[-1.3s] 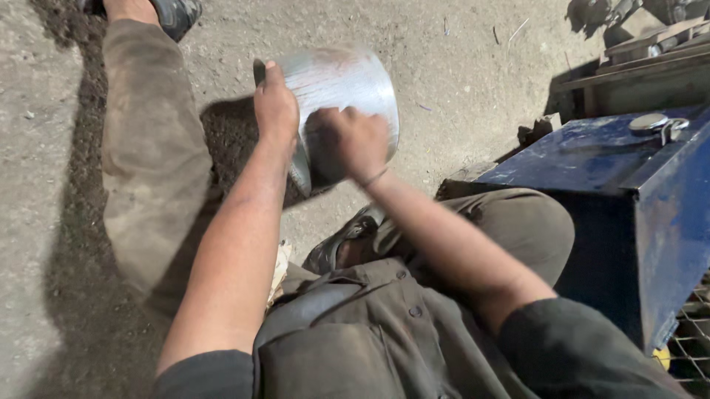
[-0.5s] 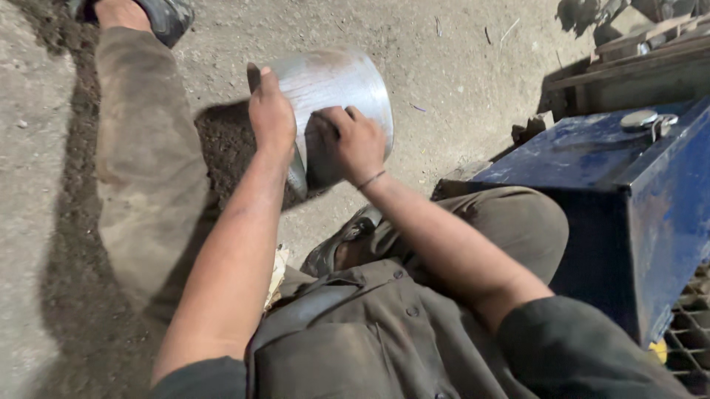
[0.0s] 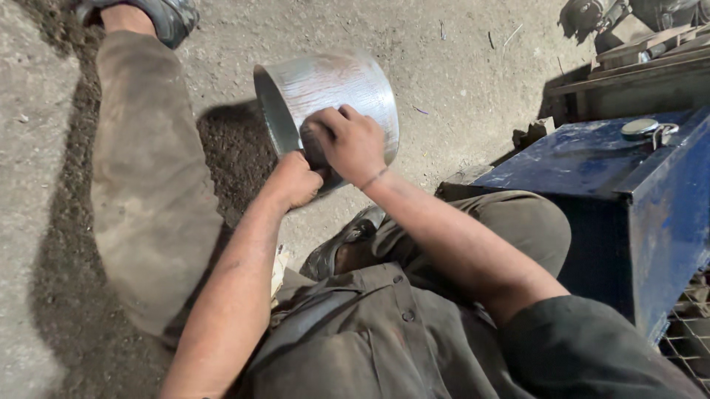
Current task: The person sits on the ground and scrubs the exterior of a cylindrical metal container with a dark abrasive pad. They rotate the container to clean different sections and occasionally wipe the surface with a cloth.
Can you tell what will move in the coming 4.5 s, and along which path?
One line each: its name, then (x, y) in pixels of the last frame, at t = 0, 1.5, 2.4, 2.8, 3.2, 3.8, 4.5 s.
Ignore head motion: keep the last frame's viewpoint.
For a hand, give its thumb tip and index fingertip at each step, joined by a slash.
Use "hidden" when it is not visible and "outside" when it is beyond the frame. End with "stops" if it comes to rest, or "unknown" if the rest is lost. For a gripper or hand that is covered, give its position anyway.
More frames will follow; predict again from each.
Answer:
cylindrical metal container: (327, 111) (340, 132) (333, 123) (335, 115) (328, 125) (313, 139) (310, 133)
dark abrasive pad: (313, 142) (298, 80) (326, 86) (312, 118) (375, 80) (299, 139) (295, 149)
left hand: (325, 174)/(325, 169) (329, 167)/(321, 146) (328, 163)/(323, 143) (329, 159)/(319, 144) (330, 164)/(320, 150) (250, 117)/(274, 119) (254, 122)/(277, 129)
right hand: (313, 126)/(315, 124) (293, 66)/(298, 66) (326, 77)/(333, 75) (324, 102)/(327, 99) (370, 71)/(373, 72) (307, 141)/(303, 132) (314, 142)/(310, 134)

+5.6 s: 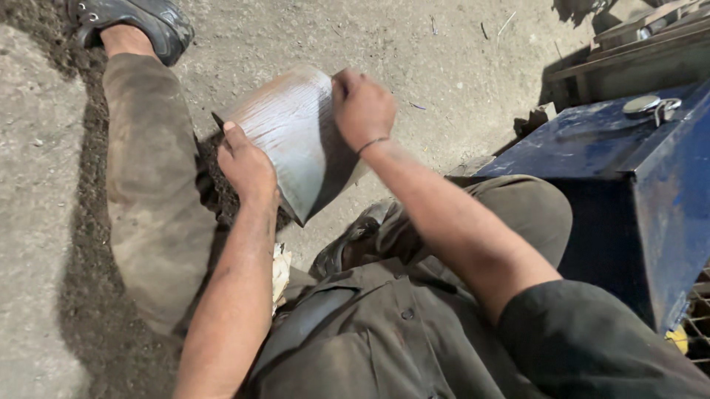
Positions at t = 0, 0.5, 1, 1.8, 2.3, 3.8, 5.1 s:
cylindrical metal container: (294, 142) (291, 137) (299, 131) (285, 120) (287, 117) (283, 126) (290, 128)
dark abrasive pad: (337, 86) (313, 124) (292, 169) (300, 139) (295, 152) (312, 102) (294, 134)
left hand: (227, 123)/(255, 122) (234, 113)/(253, 117) (234, 108)/(249, 114) (205, 96)/(220, 100) (209, 97)/(220, 105) (215, 102)/(227, 108) (229, 109)/(241, 115)
right hand: (335, 81)/(338, 83) (315, 116)/(317, 114) (304, 158)/(297, 152) (305, 129)/(307, 127) (299, 143)/(298, 137) (306, 89)/(313, 98) (296, 129)/(301, 129)

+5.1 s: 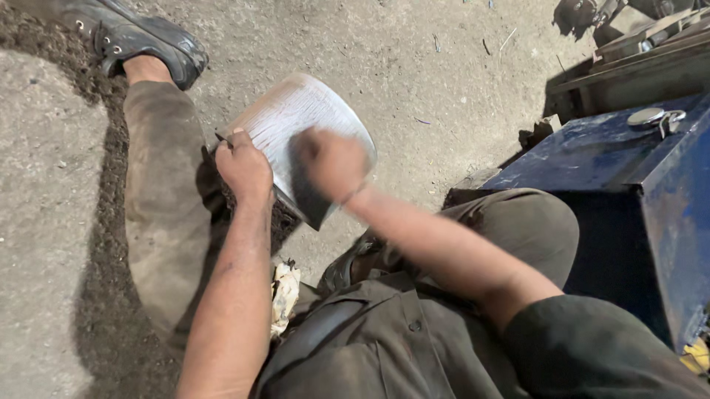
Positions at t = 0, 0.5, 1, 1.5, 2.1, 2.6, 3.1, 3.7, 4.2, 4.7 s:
cylindrical metal container: (297, 144) (305, 144) (299, 152) (307, 157) (308, 148) (311, 149) (306, 155) (317, 164) (302, 157) (306, 167)
dark abrasive pad: (302, 150) (295, 172) (317, 140) (356, 104) (307, 163) (307, 165) (325, 136) (372, 93) (360, 129) (357, 135)
stained cream cloth: (284, 297) (284, 297) (284, 297) (284, 297) (284, 297) (284, 297) (284, 297) (284, 297) (291, 284) (343, 169)
left hand: (238, 128)/(251, 132) (246, 131)/(256, 137) (249, 138)/(258, 143) (264, 150)/(269, 155) (269, 152)/(275, 159) (273, 155)/(278, 161) (274, 156)/(280, 162) (277, 157)/(279, 160) (277, 327)/(279, 297) (344, 133)/(331, 114)
right hand: (303, 146)/(308, 145) (295, 165)/(296, 163) (318, 141)/(318, 137) (345, 100)/(350, 103) (310, 159)/(314, 157) (311, 158)/(316, 155) (322, 140)/(325, 137) (362, 87)/(364, 88) (369, 117)/(364, 119) (362, 126)/(356, 131)

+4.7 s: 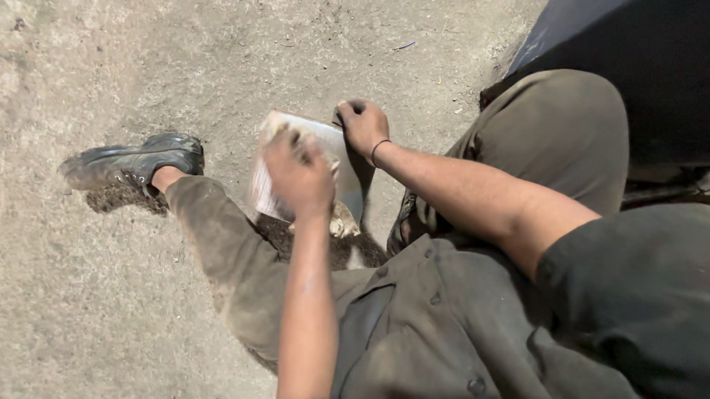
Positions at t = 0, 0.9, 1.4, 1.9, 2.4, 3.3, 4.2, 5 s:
cylindrical metal container: (318, 172) (312, 171) (309, 172) (304, 170) (312, 169) (309, 171) (314, 172) (317, 173)
dark abrasive pad: (344, 113) (353, 116) (354, 117) (354, 118) (360, 119) (355, 119) (329, 165) (333, 166)
stained cream cloth: (316, 183) (291, 140) (279, 209) (289, 173) (308, 216) (344, 294) stops
left hand: (311, 138)/(290, 128) (332, 162)/(295, 133) (247, 163)/(246, 173) (347, 150)/(305, 126) (369, 243)/(367, 233) (304, 205)/(290, 211) (276, 187)/(293, 186) (283, 184)/(291, 183)
right hand: (341, 102)/(343, 108) (350, 111)/(353, 113) (348, 112)/(351, 115) (350, 115)/(351, 120) (354, 117)/(354, 123) (350, 113)/(354, 118) (331, 167)/(317, 154) (336, 194)/(325, 142)

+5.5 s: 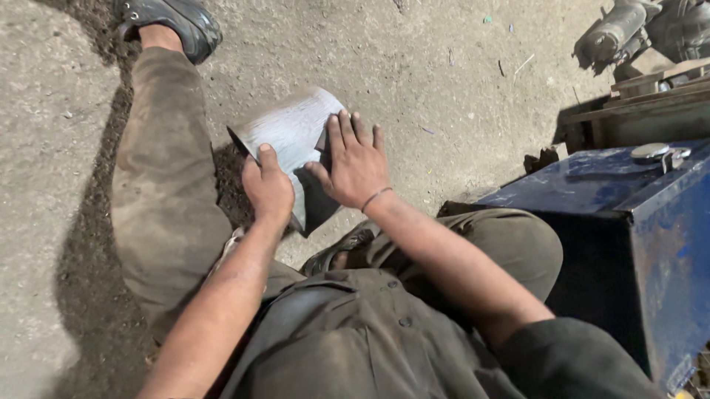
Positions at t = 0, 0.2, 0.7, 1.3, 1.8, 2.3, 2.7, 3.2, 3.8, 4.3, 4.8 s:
cylindrical metal container: (294, 155) (302, 145) (301, 152) (305, 150) (300, 152) (299, 159) (302, 160) (304, 159) (308, 153) stops
dark abrasive pad: (325, 146) (309, 178) (309, 155) (313, 159) (314, 134) (311, 132) (309, 131) (303, 131) (293, 142) (287, 173) (296, 195)
left hand: (263, 144)/(271, 147) (262, 143)/(269, 147) (263, 130)/(270, 140) (266, 126)/(264, 139) (259, 123)/(257, 146) (261, 119)/(257, 143) (265, 115)/(258, 138) (263, 114)/(259, 134) (262, 107)/(263, 125) (255, 107)/(262, 117) (253, 102)/(262, 110)
right hand: (306, 165)/(338, 115) (302, 217)/(314, 151) (303, 172)/(314, 133) (313, 176)/(316, 136) (314, 132)/(324, 105) (291, 153)/(312, 101) (288, 163)/(308, 105) (283, 168)/(303, 106) (278, 196)/(291, 119) (286, 235)/(285, 157) (294, 249)/(287, 179)

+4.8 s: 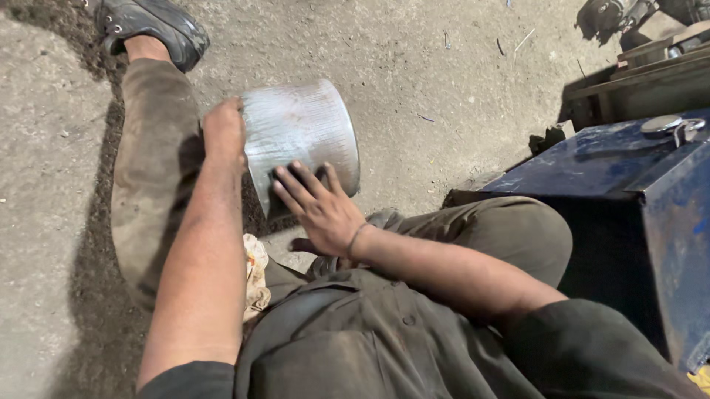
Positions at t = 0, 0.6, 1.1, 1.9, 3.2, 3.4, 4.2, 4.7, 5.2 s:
dark abrasive pad: (284, 191) (293, 149) (312, 129) (312, 135) (304, 124) (291, 138) (320, 117) (282, 167) (318, 111)
left hand: (236, 100)/(247, 108) (234, 101)/(234, 114) (234, 98)/(231, 114) (232, 101)/(230, 116) (240, 97)/(241, 116) (240, 99)/(242, 118) (233, 98)/(234, 111) (230, 98)/(235, 113) (241, 124)/(257, 123)
right hand: (286, 244)/(273, 175) (278, 203)/(287, 128) (287, 169)/(314, 102) (296, 177)/(318, 114) (285, 163)/(311, 101) (276, 183)/(303, 116) (292, 164)/(325, 107) (277, 222)/(298, 150) (305, 153)/(329, 91)

